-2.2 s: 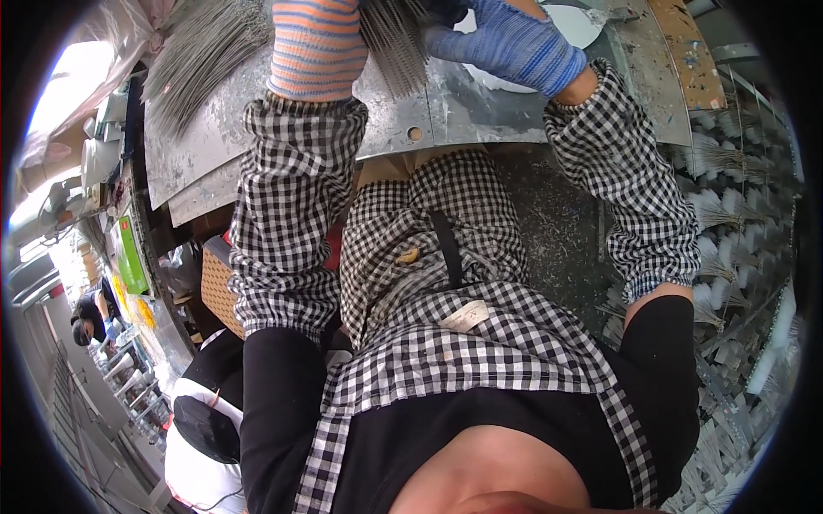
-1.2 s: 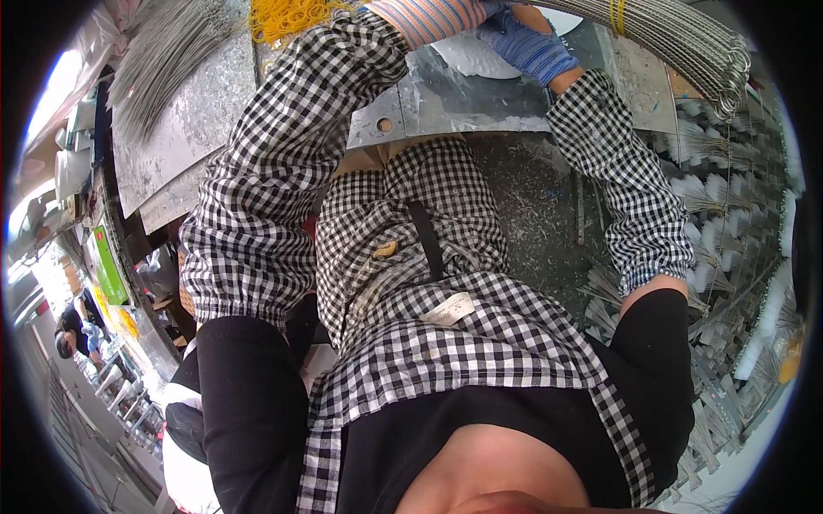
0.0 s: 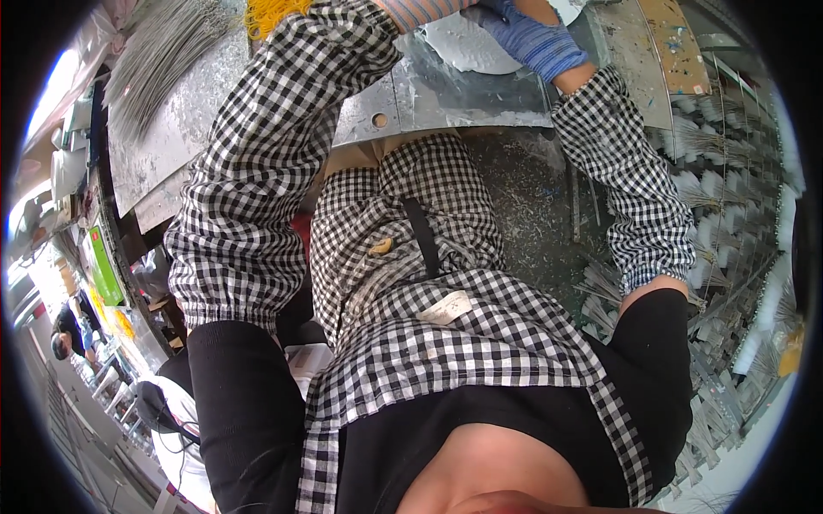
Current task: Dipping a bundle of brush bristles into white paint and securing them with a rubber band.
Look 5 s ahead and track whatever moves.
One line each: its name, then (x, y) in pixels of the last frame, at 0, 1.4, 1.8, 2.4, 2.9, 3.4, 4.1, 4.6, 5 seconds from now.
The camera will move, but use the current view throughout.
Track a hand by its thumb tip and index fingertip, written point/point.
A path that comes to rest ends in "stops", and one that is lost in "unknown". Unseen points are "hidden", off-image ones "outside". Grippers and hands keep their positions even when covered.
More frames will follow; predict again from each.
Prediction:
rubber-banded bundle of gray bristles: hidden (158, 161) (219, 238) (233, 259) (182, 291) (225, 278) (242, 266) (227, 252) (209, 259)
left hand: outside (115, 184)/(122, 145) (200, 258)/(206, 231) (203, 277)/(213, 250) (158, 300)/(164, 266) (189, 274)/(213, 257) (218, 251)/(244, 227) (228, 252)/(242, 223) (217, 263)/(219, 229)
right hand: (471, 9)/(474, 3) (432, 64)/(422, 46) (327, 118)/(318, 108) (334, 115)/(326, 105) (320, 115)/(314, 109) (178, 211)/(190, 187) (235, 277)/(256, 247) (263, 253)/(258, 240) (258, 262)/(253, 251)

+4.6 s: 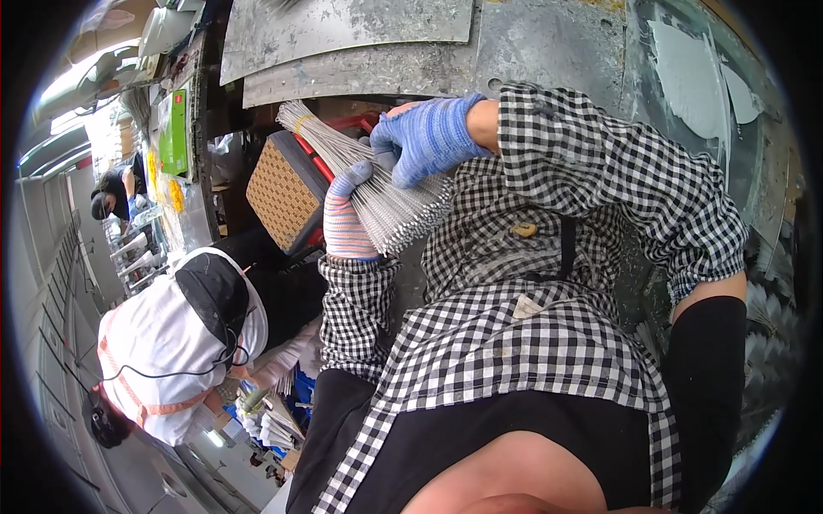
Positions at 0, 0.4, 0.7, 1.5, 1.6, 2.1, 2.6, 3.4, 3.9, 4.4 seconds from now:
rubber-banded bundle of gray bristles: (360, 164) (341, 164) (336, 162) (320, 136) (320, 126) (323, 61) outside (742, 120) hidden (350, 49)
left hand: (364, 165)/(385, 142) (351, 171)/(360, 137) (365, 174)/(341, 132) (375, 169)/(318, 98) (375, 163)/(313, 88) (412, 104)/(323, 19) outside (717, 89)/(741, 88) (681, 35)/outside (283, 59)/(318, 17)
right hand: (405, 183)/(398, 166) (404, 190)/(396, 176) (407, 189)/(397, 179) (422, 174)/(398, 162) (414, 153)/(399, 143) (461, 118)/(438, 99) (617, 64)/(611, 28) (640, 63)/(648, 41) (703, 85)/(707, 58) (690, 110)/(692, 85)

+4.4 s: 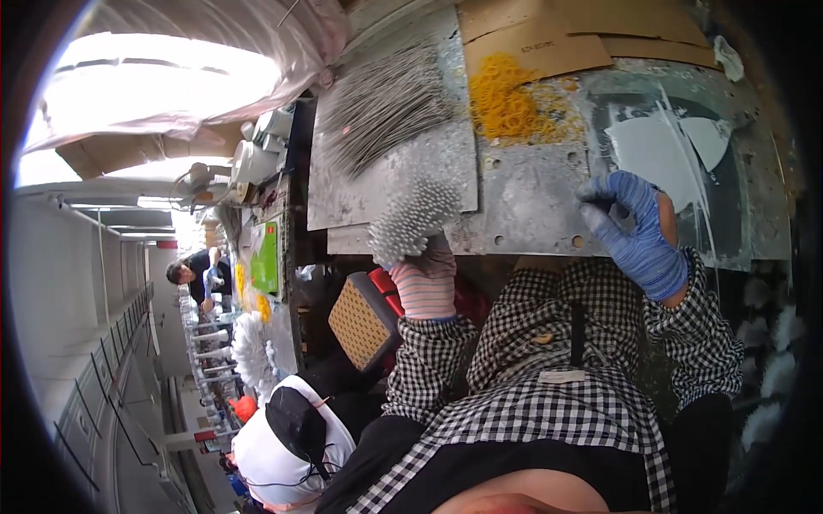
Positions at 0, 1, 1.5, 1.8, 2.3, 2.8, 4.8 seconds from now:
rubber-banded bundle of gray bristles: (414, 225) (415, 259) (444, 258) (449, 255) (451, 242) (442, 217) (539, 154)
left hand: (378, 229)/(395, 203) (387, 252)/(406, 223) (420, 234)/(449, 222) (440, 247)/(459, 220) (445, 251)/(452, 214) (466, 243)/(454, 197) (535, 135)/(521, 92)
right hand: (594, 211)/(591, 193) (444, 216)/(440, 187) (458, 268)/(456, 240) (473, 270)/(469, 249) (502, 244)/(487, 241) (513, 263)/(506, 250) (568, 193)/(566, 160)

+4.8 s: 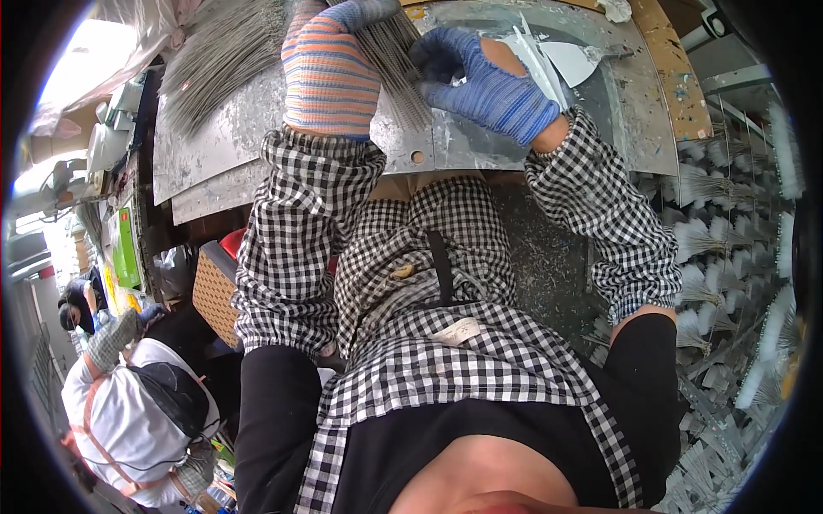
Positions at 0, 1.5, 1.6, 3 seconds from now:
rubber-banded bundle of gray bristles: (383, 45) (573, 58) (568, 56) (320, 8)
left hand: (378, 16)/outside (531, 60)/(565, 36) (530, 60)/(564, 35) (365, 53)/(370, 37)
right hand: (421, 89)/(418, 56) (491, 84)/(505, 63) (492, 85)/(507, 64) (543, 86)/(539, 72)

